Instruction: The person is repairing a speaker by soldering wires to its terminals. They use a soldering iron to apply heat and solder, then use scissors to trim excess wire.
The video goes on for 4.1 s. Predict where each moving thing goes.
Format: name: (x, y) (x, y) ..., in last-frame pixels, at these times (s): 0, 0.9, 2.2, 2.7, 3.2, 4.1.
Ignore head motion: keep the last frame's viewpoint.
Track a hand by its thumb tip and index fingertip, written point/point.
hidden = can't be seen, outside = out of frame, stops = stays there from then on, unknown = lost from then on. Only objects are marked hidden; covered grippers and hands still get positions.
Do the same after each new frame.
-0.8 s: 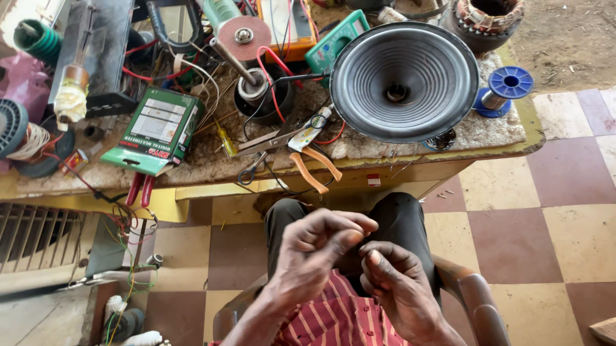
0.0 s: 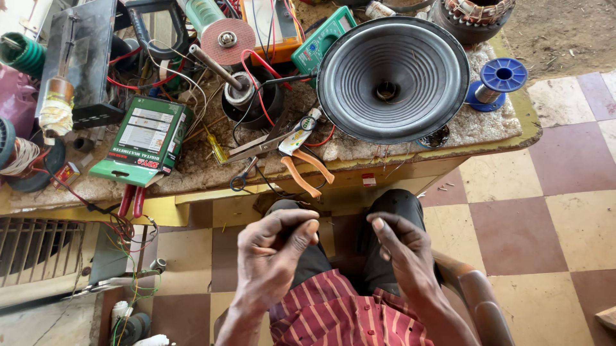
round black speaker: (393, 81) (393, 81) (383, 92) (384, 69) stops
short thin copper wire: (339, 218) (365, 202) (332, 122) (383, 116) (398, 139) (373, 68)
left hand: (314, 229)/(315, 216) (359, 210)/(359, 198) (322, 130)/(321, 126) (352, 132)/(361, 113) (389, 133)/(395, 126) (363, 65)/(363, 60)
right hand: (378, 224)/(370, 220) (376, 209)/(383, 195) (454, 93)/(442, 67) (415, 126)/(432, 85) (409, 156)/(401, 151) (430, 164)/(423, 164)

